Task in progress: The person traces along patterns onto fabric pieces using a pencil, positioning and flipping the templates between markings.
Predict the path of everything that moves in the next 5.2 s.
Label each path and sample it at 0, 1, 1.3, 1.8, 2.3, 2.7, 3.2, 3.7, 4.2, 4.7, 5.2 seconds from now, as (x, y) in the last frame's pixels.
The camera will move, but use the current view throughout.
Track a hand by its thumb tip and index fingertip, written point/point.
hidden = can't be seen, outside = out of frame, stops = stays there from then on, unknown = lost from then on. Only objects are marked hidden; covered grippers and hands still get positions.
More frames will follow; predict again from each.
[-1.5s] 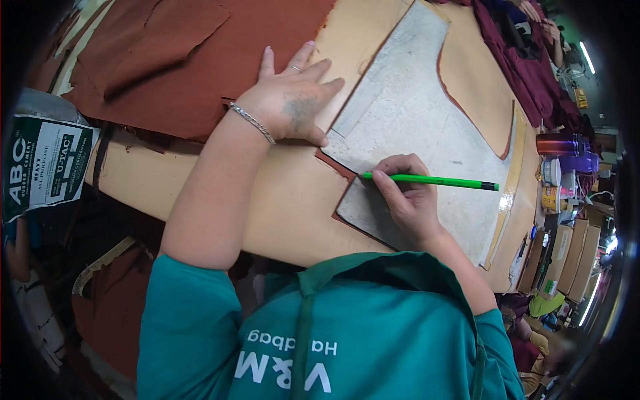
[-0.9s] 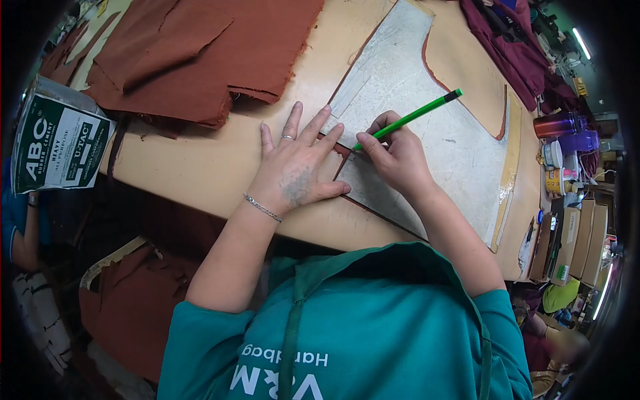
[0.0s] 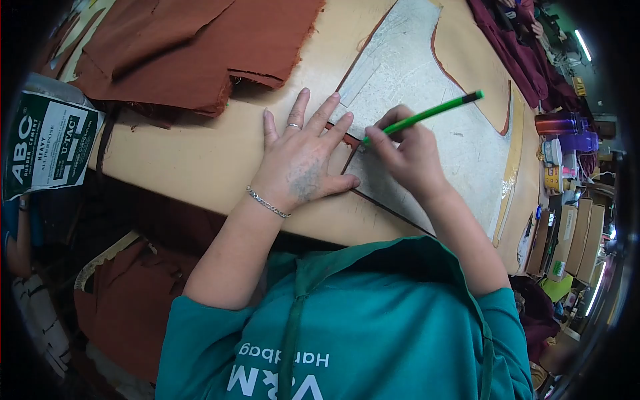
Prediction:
green pencil: (422, 116) (444, 221) (433, 208) (415, 197) (428, 211) (470, 246) (476, 248) (507, 281) (439, 205) (421, 194) (521, 305)
left hand: (346, 179)/(347, 117) (352, 174)/(349, 109) (350, 173)/(348, 110) (343, 179)/(348, 113) (339, 178)/(348, 114) (339, 176)/(351, 113) (432, 218)/(447, 176) (431, 221)/(445, 175) (349, 167)/(349, 108) (341, 174)/(341, 109) (326, 162)/(340, 106)
right hand: (371, 133)/(380, 129) (394, 209)/(398, 206) (374, 204)/(379, 201) (362, 192)/(366, 183) (373, 201)/(378, 195) (433, 236)/(437, 232) (443, 241)/(447, 239) (485, 268)/(488, 267) (391, 207)/(394, 203) (367, 196)/(373, 191) (508, 291)/(509, 291)

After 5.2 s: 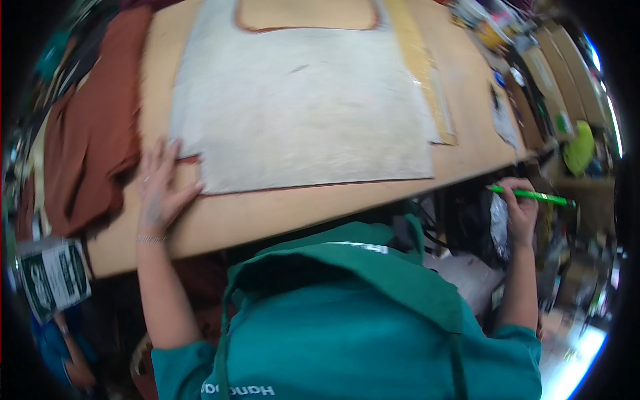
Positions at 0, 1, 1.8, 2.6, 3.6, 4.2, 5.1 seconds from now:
green pencil: (532, 195) (356, 73) (156, 93) (166, 58) (164, 80) (164, 58) (172, 35)
left hand: (195, 186)/(175, 141) (228, 172)/(225, 152) (219, 172)/(192, 147) (231, 124)/(218, 97) (247, 123)/(234, 82) (243, 126)/(222, 82) (241, 121)/(225, 82)
right hand: (504, 187)/(505, 186) (315, 97)/(320, 98) (155, 135)/(163, 128) (160, 96)/(169, 88) (163, 121)/(166, 110) (156, 97)/(168, 88) (163, 67)/(172, 63)

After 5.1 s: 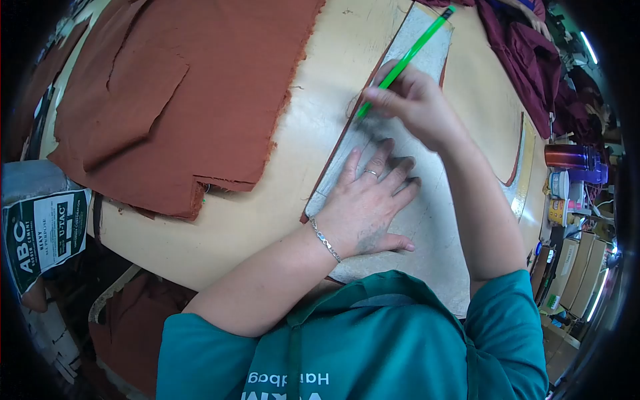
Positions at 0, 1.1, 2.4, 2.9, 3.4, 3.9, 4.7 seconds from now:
green pencil: (405, 62) (420, 37) (406, 71) (386, 64) (353, 107) (447, 9) (351, 112)
left hand: (410, 242)/(416, 181) (411, 243)/(415, 182) (411, 241)/(414, 180) (412, 239)/(413, 179) (407, 239)/(405, 179) (414, 241)/(415, 183) (405, 228)/(405, 174)
right hand: (366, 90)/(371, 88) (386, 51)/(391, 50) (362, 105)/(367, 95) (346, 104)/(352, 102) (320, 165)/(329, 152) (420, 13)/(421, 14) (317, 168)/(328, 158)

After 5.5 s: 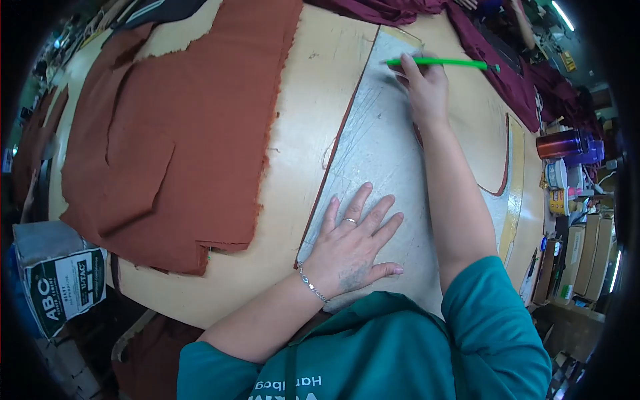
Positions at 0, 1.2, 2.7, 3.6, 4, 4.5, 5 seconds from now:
green pencil: (440, 62) (512, 257) (321, 126) (331, 112) (351, 81) (467, 37) (445, 54)
left hand: (399, 271)/(398, 219) (460, 181)/(461, 175) (431, 121)/(395, 83) (431, 122)/(396, 83) (411, 114)/(394, 93) (431, 116)/(398, 84) (398, 55)/(386, 40)
right hand: (401, 54)/(402, 58) (499, 277)/(504, 275) (311, 172)/(320, 164) (319, 157)/(328, 144) (340, 112)/(344, 102) (453, 23)/(444, 30) (444, 43)/(428, 47)

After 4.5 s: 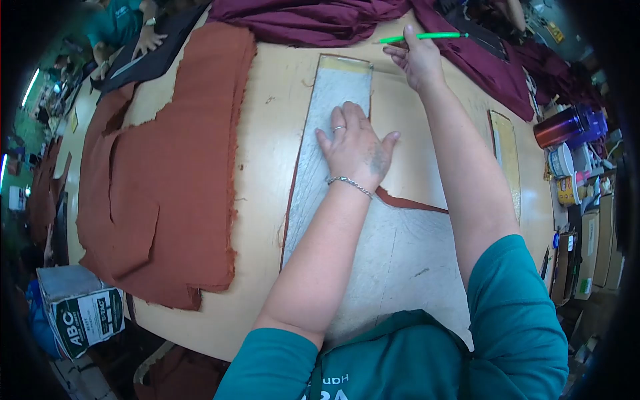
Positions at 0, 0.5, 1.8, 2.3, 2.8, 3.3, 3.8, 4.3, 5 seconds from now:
green pencil: (424, 36) (408, 62) (411, 64) (361, 26) (377, 32) (347, 30) (347, 28) (482, 167) (475, 161)
left hand: (394, 137)/(355, 110) (351, 78)/(337, 65) (344, 78)/(340, 67) (356, 84)/(344, 66) (356, 84)/(347, 66) (361, 85)/(352, 66) (361, 87)/(350, 68) (315, 64)/(314, 57) (339, 160)/(327, 131)
right hand: (404, 25)/(398, 35) (403, 50)/(389, 58) (411, 52)/(397, 57) (331, 35)/(338, 36) (356, 40)/(363, 41) (335, 41)/(340, 34) (333, 39)/(341, 37) (470, 158)/(463, 161) (455, 153)/(451, 160)

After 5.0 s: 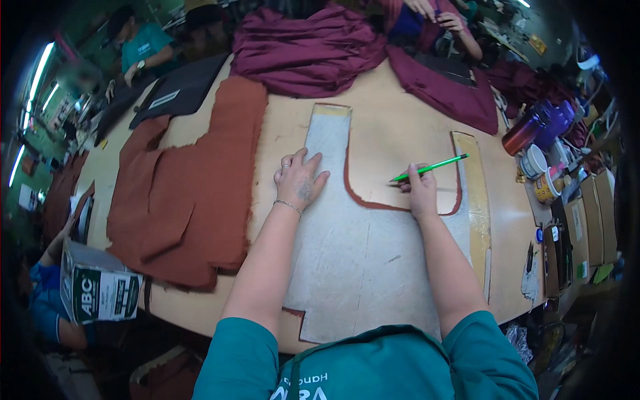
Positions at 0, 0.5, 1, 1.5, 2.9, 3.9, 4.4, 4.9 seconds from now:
green pencil: (428, 168) (376, 133) (384, 111) (357, 156) (363, 165) (387, 135) (377, 124) (377, 165)
left hand: (325, 177)/(317, 157) (314, 130)/(303, 126) (341, 137)/(343, 123) (342, 137)/(342, 123) (335, 169)/(330, 151) (339, 172)/(340, 153) (341, 141)/(338, 127) (339, 155)/(334, 145)
right hand: (411, 164)/(410, 170) (370, 123)/(361, 133) (363, 109)/(364, 113) (344, 161)/(348, 154) (348, 189)/(350, 180) (362, 140)/(363, 143) (356, 126)/(358, 124) (355, 182)/(357, 179)

